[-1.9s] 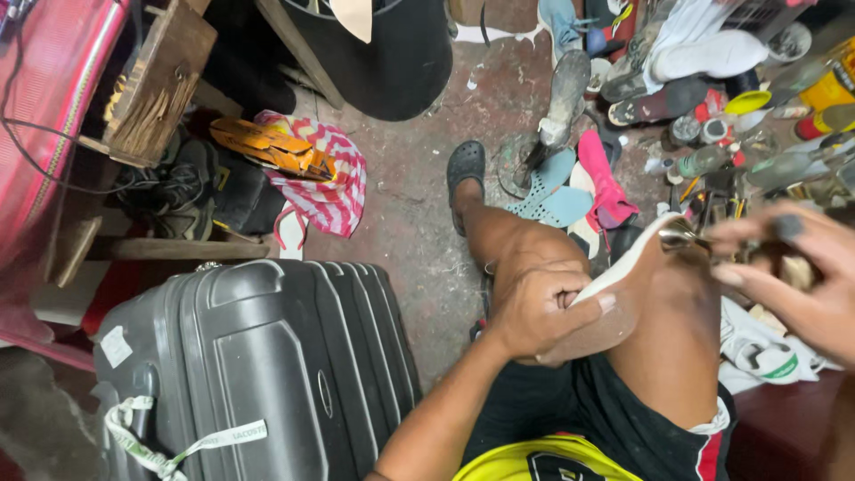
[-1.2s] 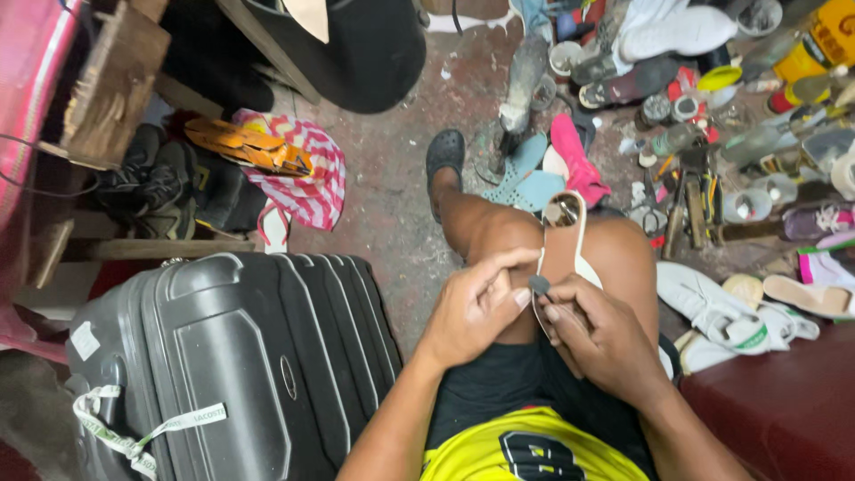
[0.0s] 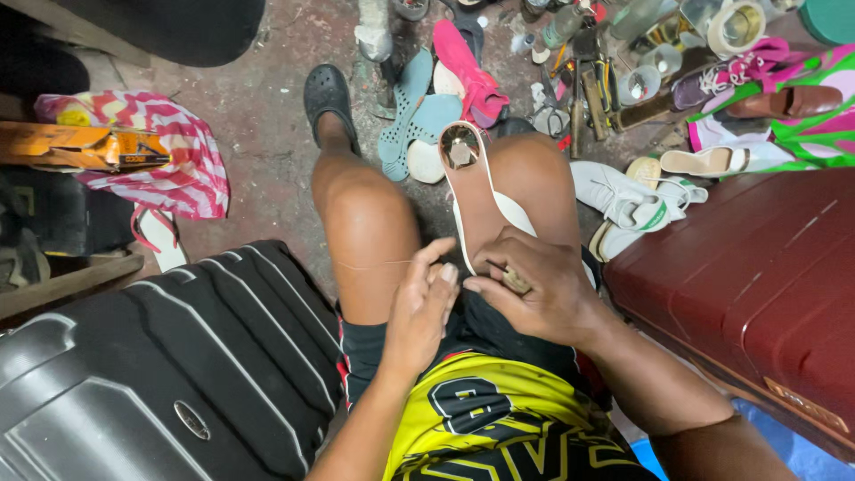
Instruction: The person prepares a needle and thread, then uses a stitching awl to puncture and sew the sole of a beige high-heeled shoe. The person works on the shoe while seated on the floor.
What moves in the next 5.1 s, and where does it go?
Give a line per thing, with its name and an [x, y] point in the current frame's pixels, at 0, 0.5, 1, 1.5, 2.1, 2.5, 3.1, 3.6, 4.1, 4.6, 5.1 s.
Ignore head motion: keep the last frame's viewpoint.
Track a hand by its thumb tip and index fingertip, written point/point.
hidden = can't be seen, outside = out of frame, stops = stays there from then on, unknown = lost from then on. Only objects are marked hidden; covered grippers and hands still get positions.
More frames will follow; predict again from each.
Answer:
beige high-heeled shoe with gold heel: [481, 207] [497, 226] [487, 198] [475, 209] [458, 188] [459, 196] [456, 193] [447, 197] [454, 198] [452, 200] [443, 206]
wooden-handled stitching awl: [512, 278] [609, 253] [592, 271] [601, 263] [594, 272] [587, 265] [591, 285] [591, 294] [586, 296] [597, 283] [585, 296]
left hand: [451, 270]/[455, 245] [508, 254]/[500, 221] [488, 224]/[479, 187] [468, 217]/[468, 190] [460, 208]/[450, 174] [467, 219]/[454, 180] [458, 207]/[453, 187] [443, 213]/[441, 183] [447, 215]/[446, 186] [461, 219]/[451, 192] [467, 231]/[446, 199]
right hand: [472, 284]/[482, 262] [574, 257]/[576, 241] [530, 292]/[571, 238] [577, 274]/[587, 234] [586, 264]/[585, 225] [581, 268]/[571, 243] [566, 283]/[572, 250] [566, 300]/[562, 263] [575, 312]/[555, 270] [572, 284]/[584, 265] [570, 294]/[577, 263]

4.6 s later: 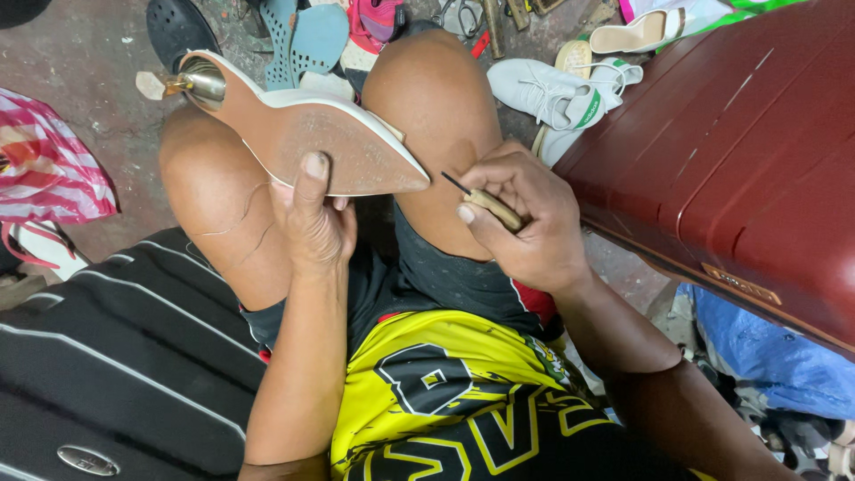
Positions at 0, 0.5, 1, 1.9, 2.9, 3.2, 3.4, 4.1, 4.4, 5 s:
wooden-handled stitching awl: [486, 203] [476, 221] [471, 219] [465, 218] [464, 218] [466, 218] [465, 217] [462, 213] [462, 213] [457, 207]
left hand: [312, 158]/[305, 125] [329, 171]/[304, 136] [328, 173]/[304, 137] [336, 177]/[306, 140] [338, 175]/[309, 140] stops
right hand: [461, 210]/[466, 185] [462, 221]/[457, 184] [465, 220]/[451, 183] [459, 220]/[448, 185] [459, 223]/[447, 185] [461, 221]/[449, 185] [461, 219]/[449, 183] [456, 212]/[444, 180] [456, 212]/[444, 179] [450, 206]/[438, 173]

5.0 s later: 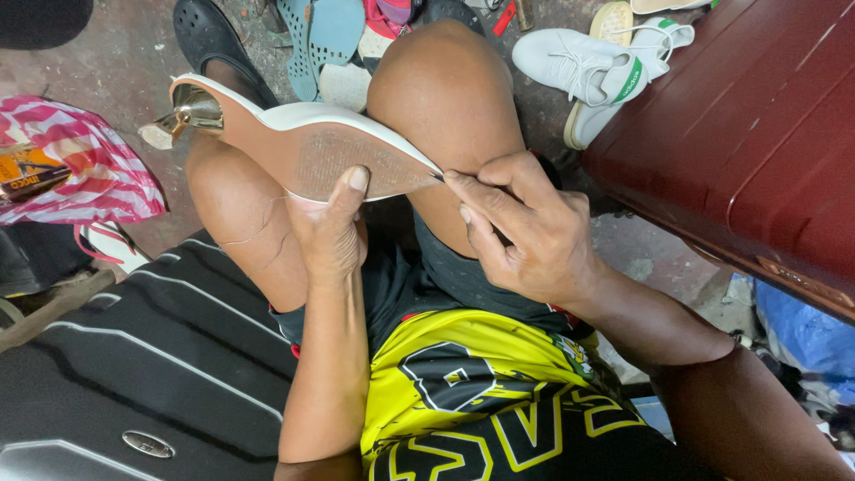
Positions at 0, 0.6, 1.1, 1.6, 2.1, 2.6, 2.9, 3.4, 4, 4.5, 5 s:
beige high-heeled shoe with gold heel: [302, 144] [300, 146] [300, 146] [300, 146] [307, 148] [308, 152] [307, 155] [306, 156] [306, 157] [306, 156] [317, 155]
wooden-handled stitching awl: [476, 210] [472, 207] [471, 204] [467, 201] [453, 196] [484, 207] [476, 212] [469, 211] [462, 207] [458, 204] [477, 190]
left hand: [359, 174]/[321, 138] [361, 175]/[322, 136] [364, 175]/[323, 135] [366, 175]/[328, 136] [374, 179]/[337, 137] [365, 185]/[331, 142] [368, 186]/[335, 144] stops
right hand: [469, 208]/[453, 176] [465, 205]/[451, 172] [462, 202]/[446, 171] [458, 199]/[442, 165] [450, 195]/[432, 159] [477, 205]/[455, 167] [471, 212]/[448, 174] [463, 211]/[440, 172] [460, 208]/[435, 170] [455, 202]/[431, 166] [463, 186]/[440, 145]

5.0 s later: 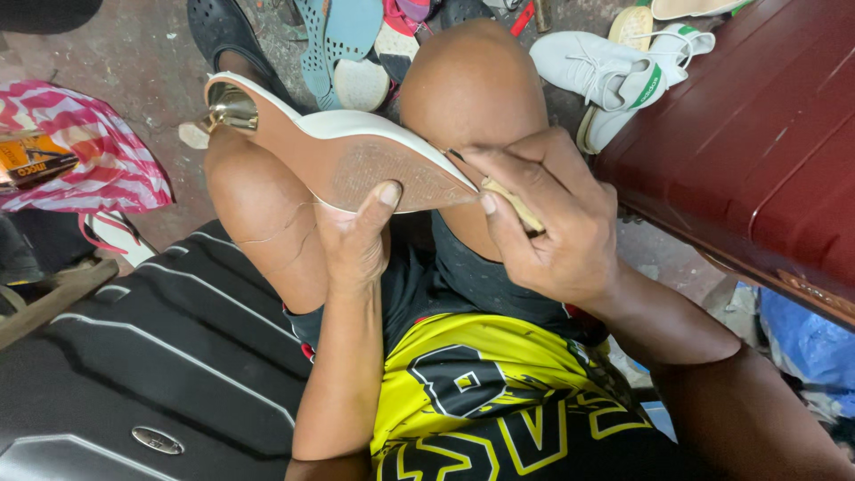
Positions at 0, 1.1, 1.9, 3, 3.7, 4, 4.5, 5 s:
beige high-heeled shoe with gold heel: [337, 154] [325, 158] [325, 156] [326, 156] [349, 164] [351, 166] [343, 172] [342, 172]
wooden-handled stitching awl: [505, 198] [486, 214] [477, 209] [469, 203] [509, 190] [505, 222] [500, 241] [487, 241]
left hand: [393, 190]/[358, 144] [391, 190]/[358, 149] [389, 190]/[357, 147] [397, 192]/[371, 151] [386, 209]/[368, 150] [379, 194]/[360, 148] [387, 202]/[363, 160] [383, 203]/[359, 157]
right hand: [490, 192]/[471, 151] [481, 208]/[459, 172] [473, 203]/[452, 169] [462, 196]/[441, 160] [493, 187]/[483, 148] [494, 220]/[481, 182] [492, 240]/[479, 206] [479, 237]/[466, 201]

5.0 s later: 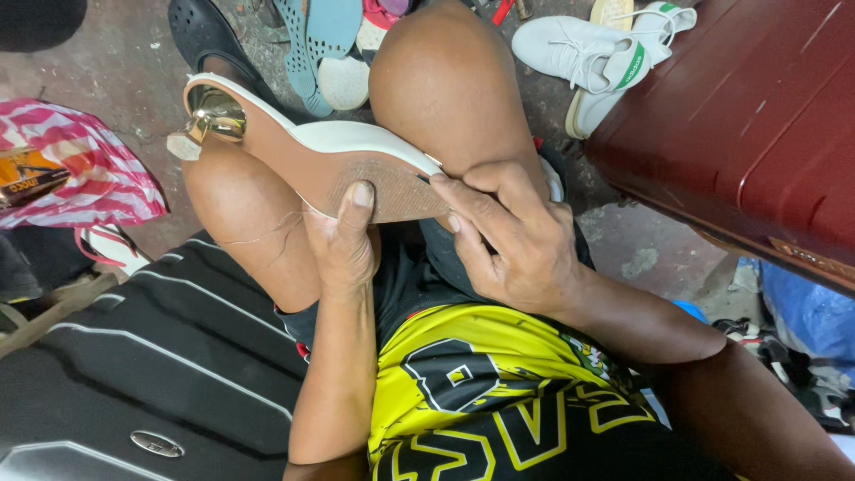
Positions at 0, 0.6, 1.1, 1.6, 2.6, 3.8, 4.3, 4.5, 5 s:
wooden-handled stitching awl: [466, 220] [467, 220] [462, 214] [459, 212] [474, 196] [467, 213] [459, 210] stops
left hand: [363, 191]/[338, 148] [366, 190]/[339, 149] [364, 188]/[336, 148] [365, 189]/[337, 147] [375, 193]/[353, 149] stops
right hand: [459, 218]/[442, 180] [463, 219]/[445, 177] [456, 211]/[439, 173] [452, 207]/[436, 171] [459, 190]/[441, 150] [458, 210]/[440, 174] [453, 205]/[433, 169] [453, 203]/[433, 169] [447, 201]/[426, 165]

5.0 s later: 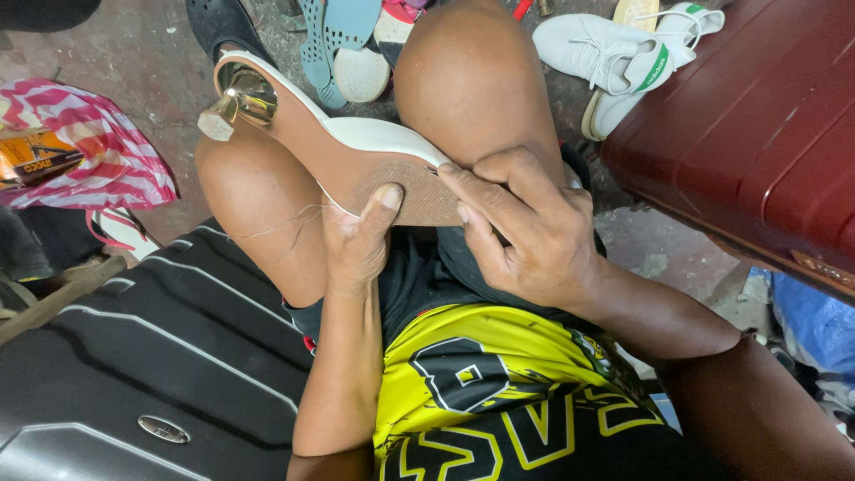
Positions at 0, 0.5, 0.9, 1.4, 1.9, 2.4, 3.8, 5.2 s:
wooden-handled stitching awl: [476, 208] [505, 202] [502, 206] [487, 206] [480, 217] [475, 218] [471, 222] [465, 211]
left hand: [396, 192]/[374, 147] [402, 199]/[385, 151] [369, 189]/[368, 139] [347, 164]/[351, 134] [349, 164]/[347, 141] [348, 169]/[346, 144] [381, 195]/[363, 157] [383, 191]/[363, 155]
right hand: [467, 204]/[449, 167] [481, 195]/[465, 154] [481, 206]/[472, 162] [453, 210]/[462, 164] [470, 213]/[454, 182] [469, 214]/[449, 180] [469, 220]/[446, 182] [467, 210]/[438, 177]

